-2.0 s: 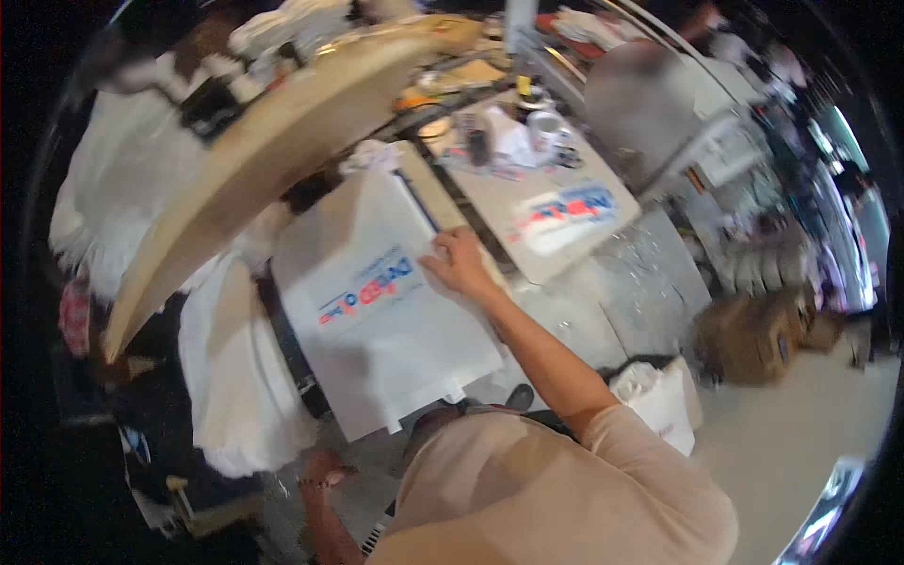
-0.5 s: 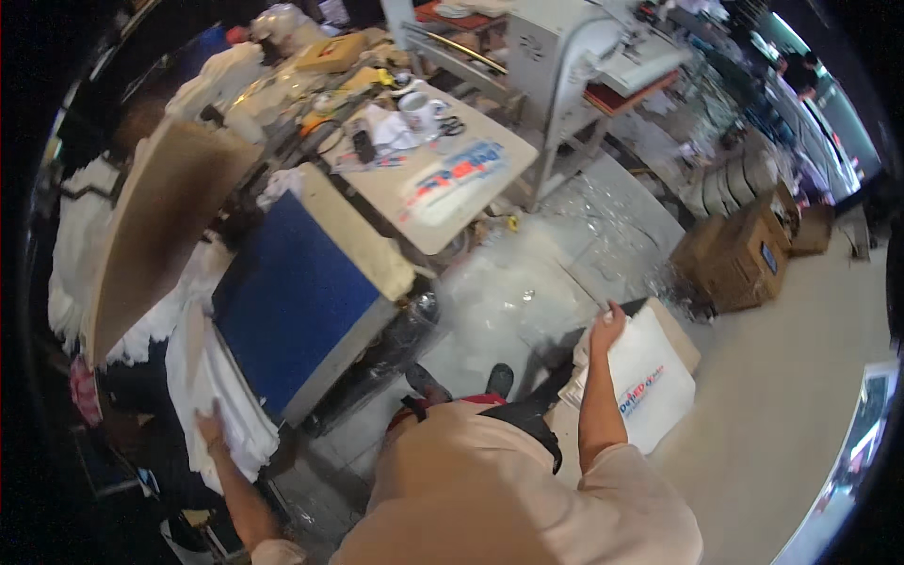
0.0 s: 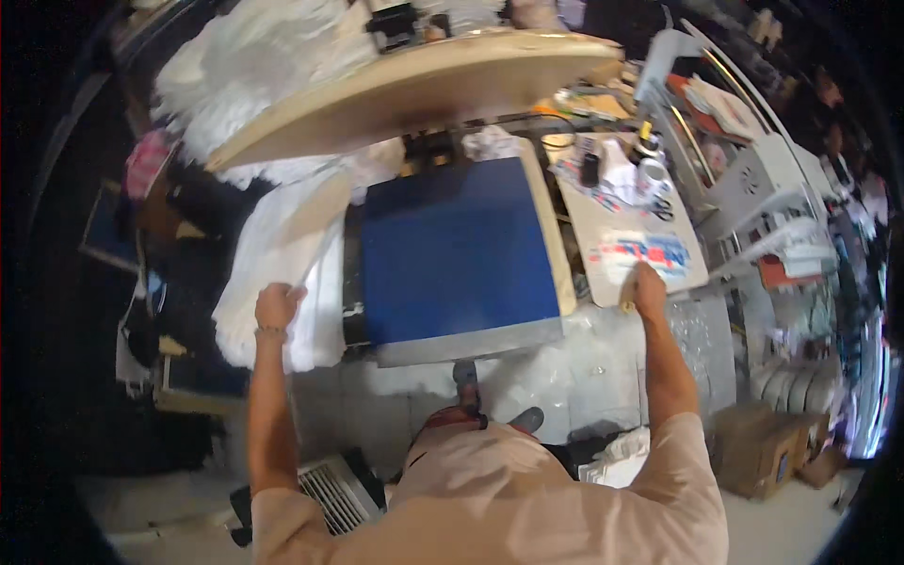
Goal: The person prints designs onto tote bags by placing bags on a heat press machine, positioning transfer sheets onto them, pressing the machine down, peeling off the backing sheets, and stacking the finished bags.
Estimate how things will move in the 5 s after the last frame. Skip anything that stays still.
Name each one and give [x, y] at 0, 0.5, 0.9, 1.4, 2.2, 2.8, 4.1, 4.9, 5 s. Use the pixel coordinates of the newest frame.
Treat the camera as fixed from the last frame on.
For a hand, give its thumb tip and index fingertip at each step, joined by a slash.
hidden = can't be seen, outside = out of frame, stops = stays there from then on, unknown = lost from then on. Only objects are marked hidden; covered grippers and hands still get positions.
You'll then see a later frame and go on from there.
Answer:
white tote bag: [290, 261] [401, 282] [457, 295] [446, 287] [461, 266] [453, 274] [453, 274] hidden hidden
logo transfer sheet: [643, 254] [643, 254] [639, 257] [635, 245] [643, 180] [442, 236] [446, 248] hidden hidden
heat press lid with handle: [417, 92] [417, 92] [417, 92] [417, 92] [417, 92] [417, 92] [408, 208] [457, 258] [457, 258]
left hand: [291, 293]/[286, 291] [477, 308]/[482, 297] [380, 322]/[363, 322] [366, 261]/[360, 270] [384, 225]/[369, 218] [386, 250]/[382, 233] unknown
right hand: [637, 283]/[638, 267] [636, 280]/[635, 258] [639, 272]/[639, 258] [669, 242]/[679, 228] [652, 201]/[657, 188] [442, 284]/[445, 249] [425, 323]/[419, 301] [431, 394]/[432, 359] [440, 376]/[441, 345]

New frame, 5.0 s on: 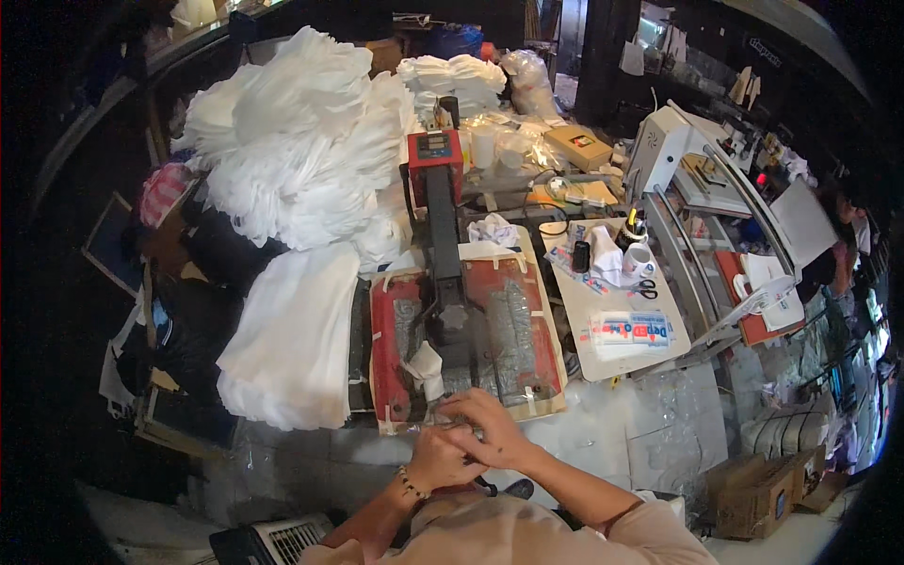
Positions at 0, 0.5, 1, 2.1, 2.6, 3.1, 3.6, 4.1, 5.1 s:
heat press lid with handle: [463, 336] [460, 333] [464, 334] [461, 333] [460, 336] [462, 335] [460, 334] [462, 335] [468, 317]
left hand: [486, 454]/[479, 443] [451, 313]/[427, 295] [454, 315]/[435, 305] [453, 313]/[432, 302] [454, 314]/[435, 305] [457, 314]/[437, 304] [455, 314]/[436, 304] [454, 315]/[434, 305] [391, 251]/[277, 155]
right hand: [451, 437]/[450, 411] [432, 445]/[450, 434] [432, 443]/[452, 436] [434, 443]/[451, 435] [435, 444]/[453, 436] [436, 444]/[453, 435] [436, 445]/[451, 436] [435, 451]/[451, 439] [358, 122]/[410, 50]

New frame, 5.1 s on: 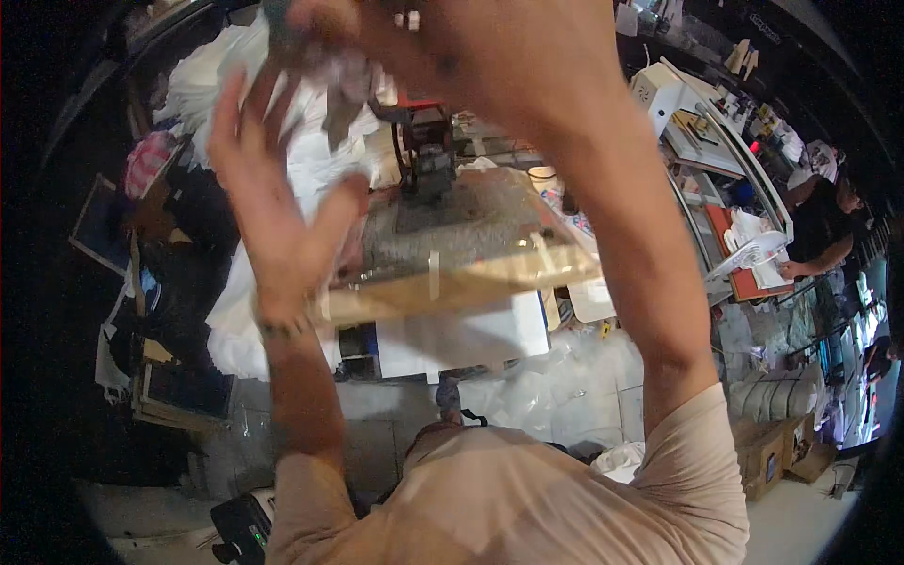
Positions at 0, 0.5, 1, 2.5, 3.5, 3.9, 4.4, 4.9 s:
white tote bag: [459, 328] [459, 328] [459, 328] [475, 242] [686, 390] [693, 426] [624, 515] [626, 508]
logo transfer sheet: hidden [448, 254] [448, 254] [472, 308] hidden hidden hidden hidden
heat press lid with handle: [452, 247] [430, 133] [424, 124] stops
left hand: [371, 157]/[259, 73] [381, 72]/[379, 24] [407, 253]/[406, 252] [471, 302]/[473, 297] [465, 375]/[476, 386] [546, 380]/[536, 384] [501, 401]/[497, 395] [398, 274]/[392, 271]
right hand: [340, 33]/outside [455, 307]/[457, 291] [485, 315]/[491, 285] [527, 264]/[520, 264] [663, 393]/[645, 374] [667, 442]/[660, 436] [592, 534]/[585, 528] [592, 496]/[597, 506]

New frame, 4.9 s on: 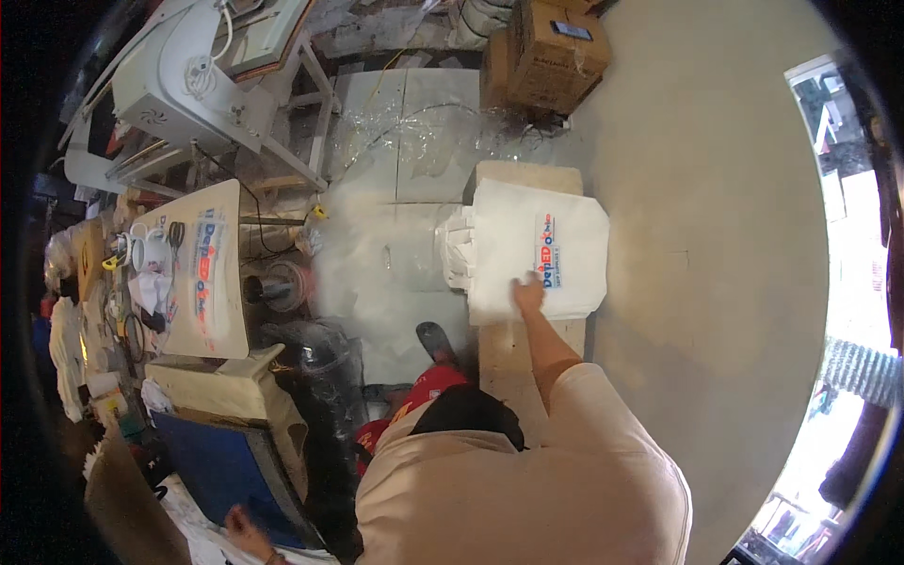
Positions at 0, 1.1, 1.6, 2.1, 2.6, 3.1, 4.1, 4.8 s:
white tote bag: [540, 254] [492, 271] stops
white tote bag: hidden [251, 539] [279, 465] [256, 460] [245, 457] [239, 463] [231, 475] hidden
logo transfer sheet: [206, 273] [228, 252] [220, 263] [151, 328] [164, 431] [220, 474] [216, 471] hidden
heat press lid with handle: [127, 501] [127, 501] [127, 501] [127, 501] [127, 501] [127, 501] [146, 541] [207, 486]
left hand: [238, 509]/[238, 508] [253, 515]/[242, 509] [290, 520]/[293, 526] [252, 526]/[257, 528] [247, 512]/[243, 519] [252, 517]/[246, 522] unknown
right hand: [512, 281]/[529, 272] [257, 259]/[245, 256] [235, 259]/[234, 250] [168, 343]/[171, 336] [168, 432]/[154, 428] [246, 493]/[229, 491] [242, 486]/[223, 486] [341, 497]/[335, 483]

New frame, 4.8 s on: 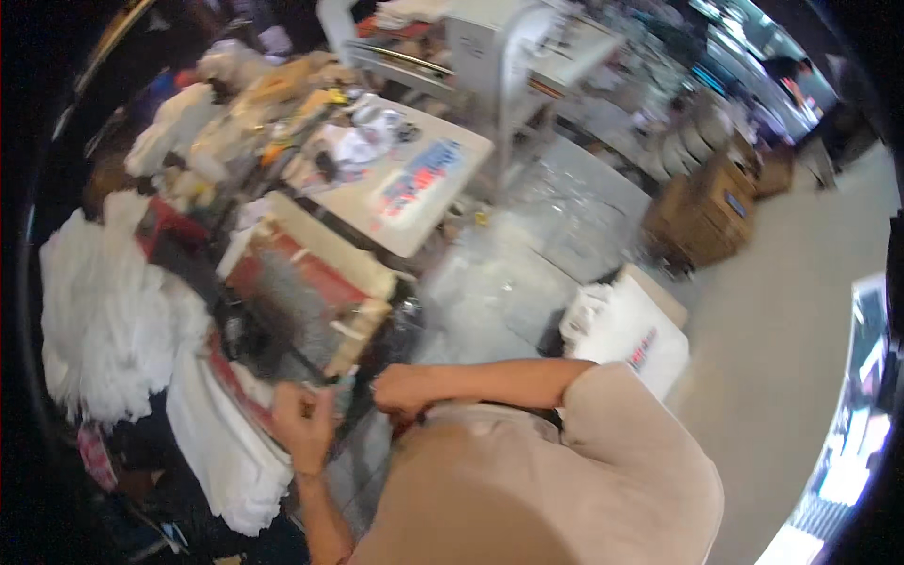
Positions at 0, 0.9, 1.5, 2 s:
heat press lid with handle: [294, 308] [267, 336] [282, 347] [284, 337]
left hand: [330, 390]/[318, 408] [314, 352]/[300, 348] outside outside
right hand: [392, 418]/[395, 405] [292, 352]/[289, 337] [305, 373]/[305, 349] [316, 372]/[340, 353]

